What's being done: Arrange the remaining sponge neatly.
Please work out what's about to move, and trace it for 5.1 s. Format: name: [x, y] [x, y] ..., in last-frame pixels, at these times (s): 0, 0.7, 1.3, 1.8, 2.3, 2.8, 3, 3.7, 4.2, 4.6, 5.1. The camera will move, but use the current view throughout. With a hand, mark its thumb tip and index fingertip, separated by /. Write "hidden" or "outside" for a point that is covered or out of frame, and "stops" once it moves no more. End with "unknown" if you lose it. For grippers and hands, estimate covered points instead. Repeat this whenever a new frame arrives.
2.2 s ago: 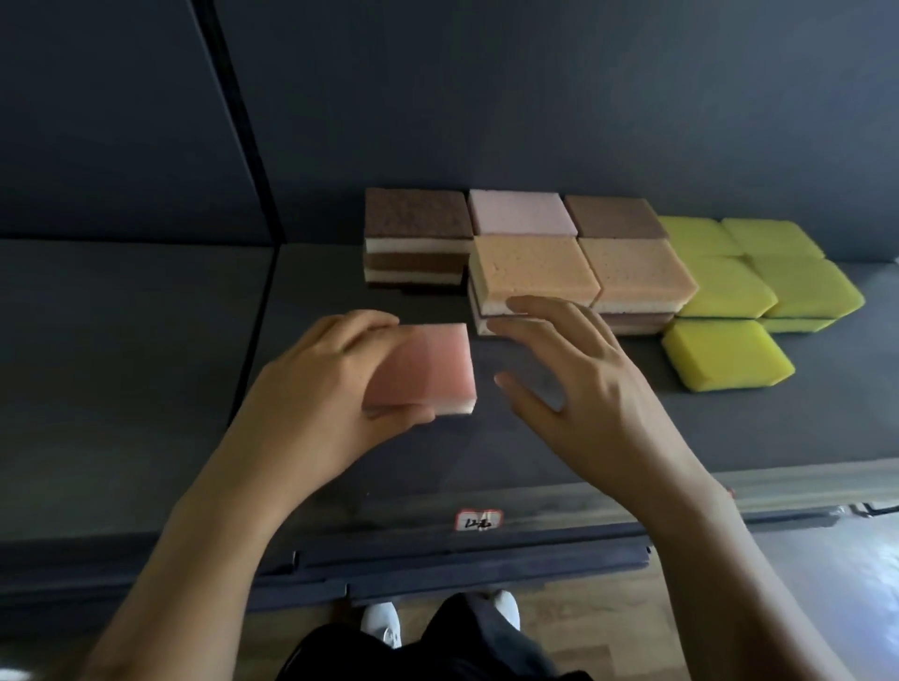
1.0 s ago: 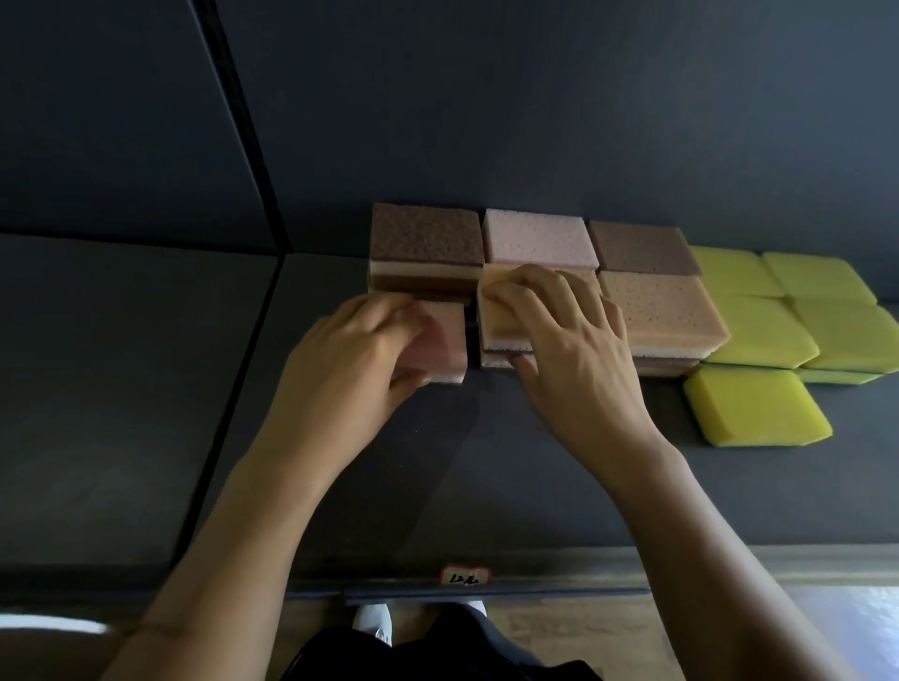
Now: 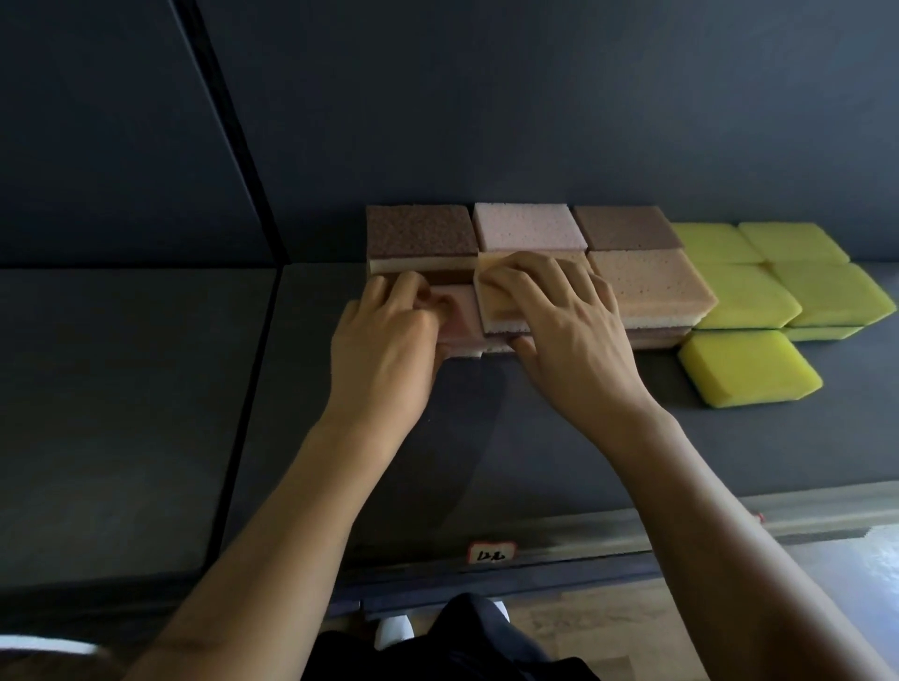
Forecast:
mint green sponge: hidden outside outside outside outside outside outside outside [396, 436] [522, 438] [540, 411]
yellow sponge: hidden outside outside outside outside outside outside [83, 332] [540, 441] [676, 465] [688, 428]
left hand: [431, 342]/[438, 317] [303, 371]/[277, 338] outside outside outside outside outside outside [398, 510]/[398, 414] [552, 511]/[556, 425] [563, 473]/[579, 389]
right hand: [520, 338]/[496, 271] [371, 385]/[348, 324] outside outside outside outside outside outside/[21, 295] [515, 494]/[554, 405] [671, 516]/[696, 429] [671, 458]/[697, 391]

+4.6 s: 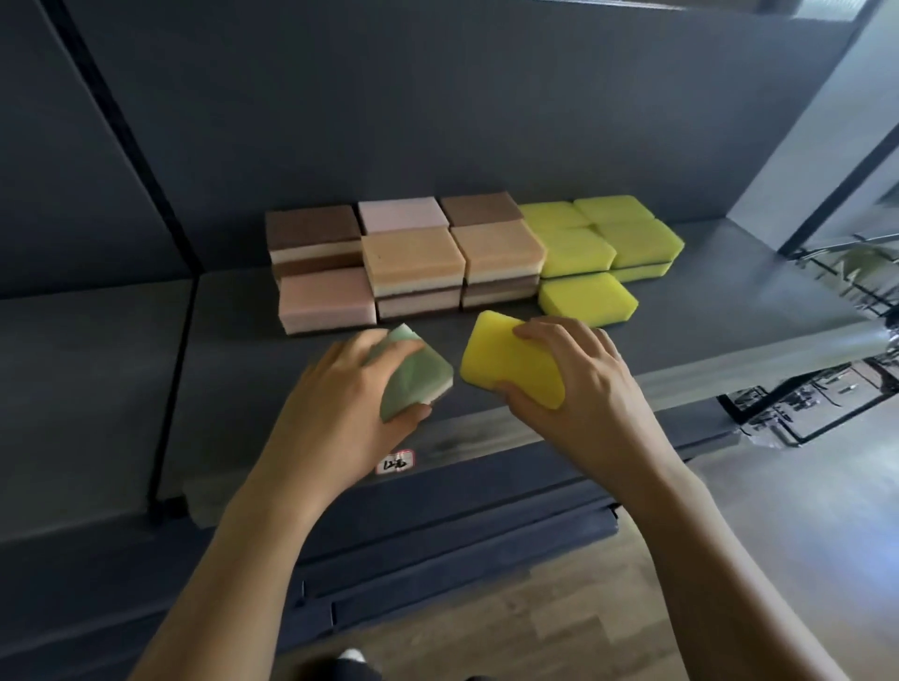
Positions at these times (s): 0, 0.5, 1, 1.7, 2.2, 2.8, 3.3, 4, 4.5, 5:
mint green sponge: [412, 372] [430, 356] [370, 375] [370, 375] [370, 375] [370, 375] [370, 375] [370, 375] [407, 361] [384, 363]
yellow sponge: [513, 359] [524, 338] [586, 313] [666, 290] [669, 294] [658, 300] [652, 291] [660, 287] stops
left hand: [426, 408]/[420, 343] [440, 388]/[444, 323] [523, 346]/[521, 294] [624, 325]/[609, 286] [603, 321]/[604, 293] [600, 324]/[608, 292] [598, 323]/[609, 292] [593, 318]/[586, 286] [452, 368]/[417, 320] [398, 388]/[379, 336]
right hand: [502, 386]/[519, 329] [505, 353]/[526, 309] [578, 330]/[589, 285] [677, 306]/[667, 268] [683, 309]/[667, 275] [663, 319]/[649, 289] [657, 309]/[640, 281] [626, 304]/[611, 271] [478, 333]/[454, 299] [419, 320]/[406, 283]

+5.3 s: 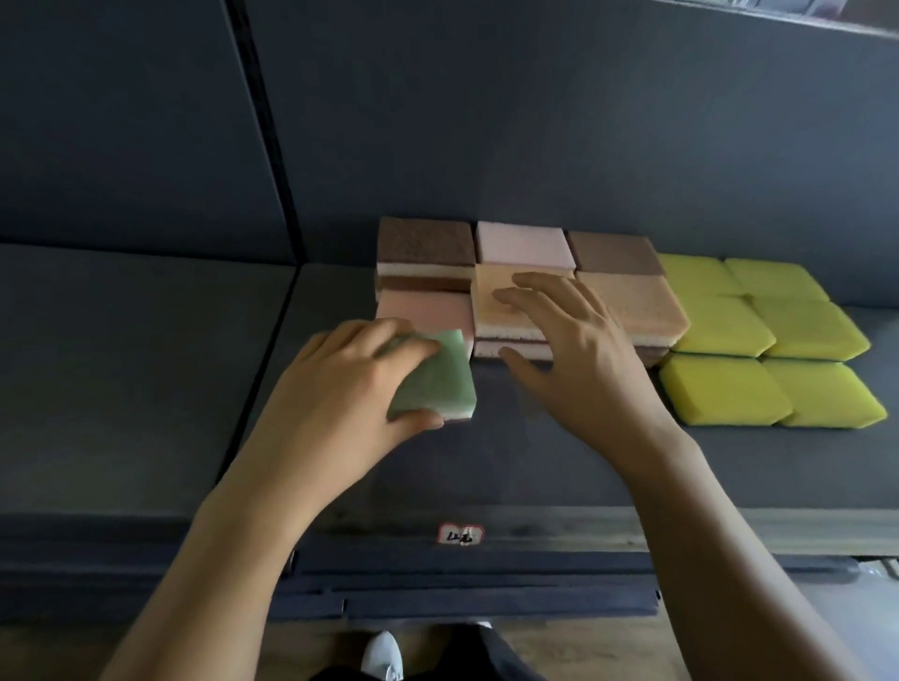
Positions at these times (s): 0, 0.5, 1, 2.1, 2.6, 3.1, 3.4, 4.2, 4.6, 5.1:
mint green sponge: [427, 375] [429, 333] [431, 312] [429, 297] stops
left hand: [432, 423]/[427, 350] [444, 368]/[436, 303] [438, 344]/[442, 282] [440, 324]/[461, 281] [438, 337]/[460, 285] [444, 345]/[452, 281] [374, 340]/[373, 299] outside outside outside
right hand: [509, 351]/[504, 295] [503, 341]/[497, 287] [505, 339]/[497, 286] [511, 346]/[505, 282] [507, 343]/[503, 278] [498, 340]/[498, 275] [436, 327]/[434, 287] outside outside outside

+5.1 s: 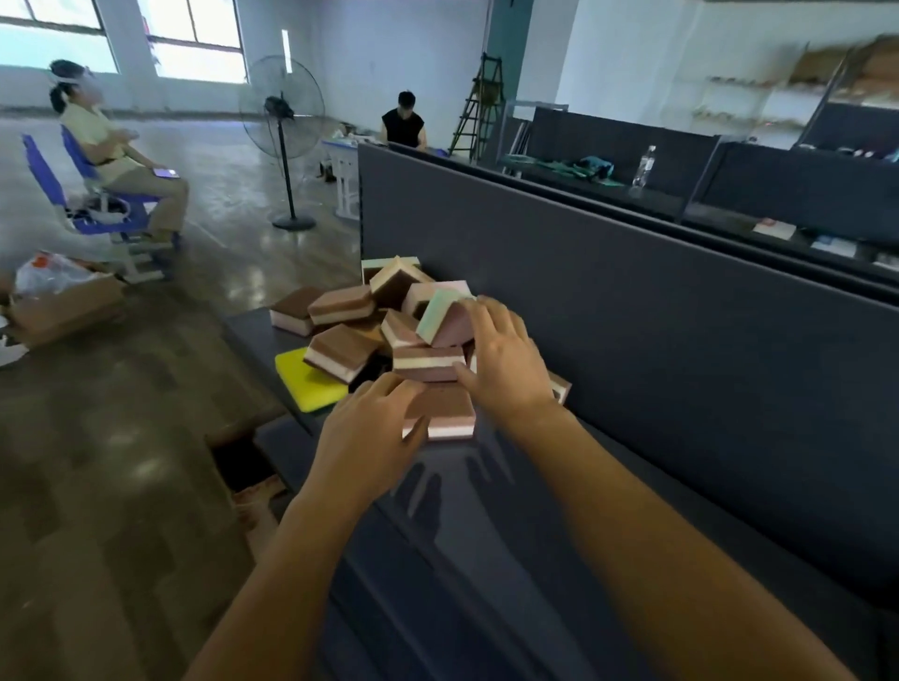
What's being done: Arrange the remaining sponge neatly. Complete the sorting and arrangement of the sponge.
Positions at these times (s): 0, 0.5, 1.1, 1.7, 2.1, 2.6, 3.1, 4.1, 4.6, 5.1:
mint green sponge: [447, 317] [446, 316] [503, 373] [667, 498] outside outside outside outside hidden outside
brown-topped layered sponge: [428, 364] [428, 364] [436, 373] [564, 422] [815, 645] outside outside stops
left hand: [425, 418]/[422, 390] [417, 401]/[414, 373] [436, 390]/[440, 354] [559, 464]/[568, 402] outside/[854, 644] outside outside outside unknown
right hand: [456, 364]/[467, 303] [459, 333]/[451, 289] [502, 410]/[516, 347] [665, 527]/[692, 469] outside outside outside outside unknown

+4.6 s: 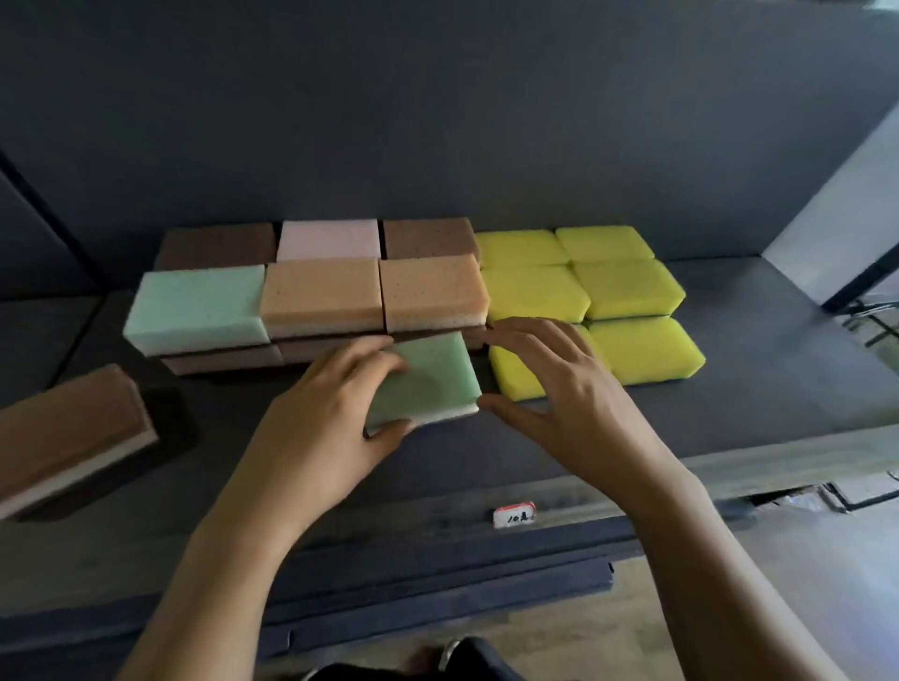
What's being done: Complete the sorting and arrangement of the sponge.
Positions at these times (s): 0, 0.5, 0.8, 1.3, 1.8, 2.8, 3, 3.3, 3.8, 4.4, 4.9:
mint green sponge: [421, 381] [439, 382] [439, 382] [450, 371] [452, 368] [441, 369] stops
brown-topped layered sponge: [67, 440] [67, 440] [67, 440] [67, 440] [67, 440] [103, 423] [109, 424] [115, 423] [244, 401] [328, 401] [331, 393]
left hand: [409, 429]/[405, 362] [427, 429]/[427, 366] [425, 431]/[430, 363] [453, 413]/[463, 364] [448, 402]/[462, 358] [70, 484]/[46, 417] [56, 476]/[24, 406] [65, 480]/[55, 414] [210, 455]/[215, 378] [312, 453]/[319, 374] [315, 436]/[338, 386]
right hand: [480, 400]/[481, 334] [528, 402]/[518, 352] [528, 399]/[518, 352] [530, 399]/[520, 354] [526, 398]/[515, 354] [146, 445]/[125, 387] [95, 449]/[78, 388] [103, 448]/[99, 386] [288, 405]/[297, 344] [426, 418]/[413, 363] [439, 409]/[415, 369]

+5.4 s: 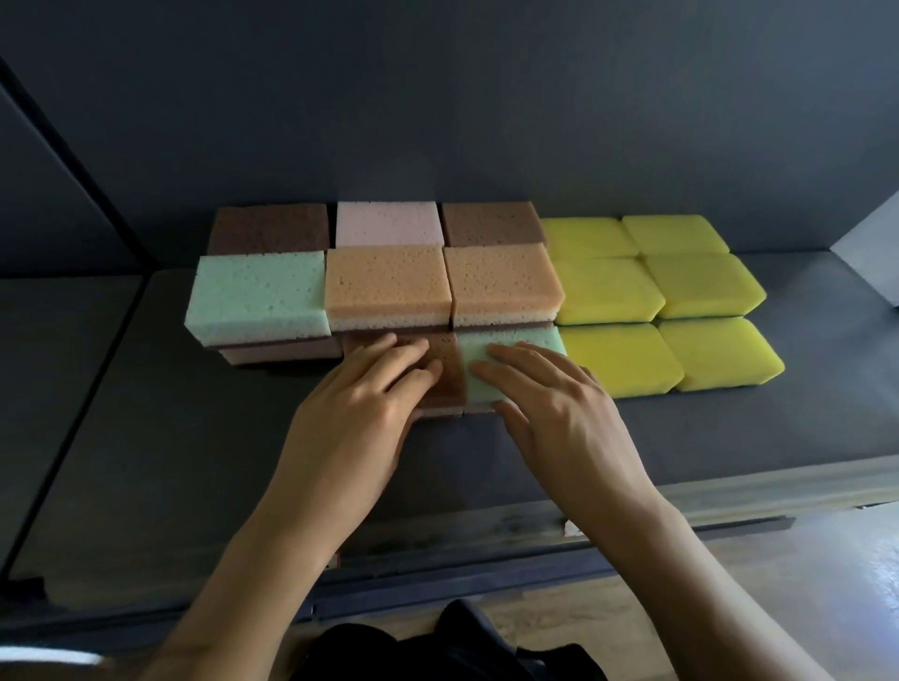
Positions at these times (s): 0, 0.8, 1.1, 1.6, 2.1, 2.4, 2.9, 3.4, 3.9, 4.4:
brown-topped layered sponge: outside outside outside outside outside outside outside outside [345, 468] [405, 461]
brown sponge with cream layer: outside outside outside outside outside outside outside [23, 385] [466, 439] [507, 429]
left hand: [403, 412]/[430, 367] [266, 498]/[259, 454] outside outside outside outside outside outside [312, 561]/[319, 453] [402, 532]/[407, 435]
right hand: [505, 407]/[482, 366] [332, 472]/[300, 436] outside outside outside outside outside outside [461, 522]/[470, 429] [529, 510]/[532, 417]

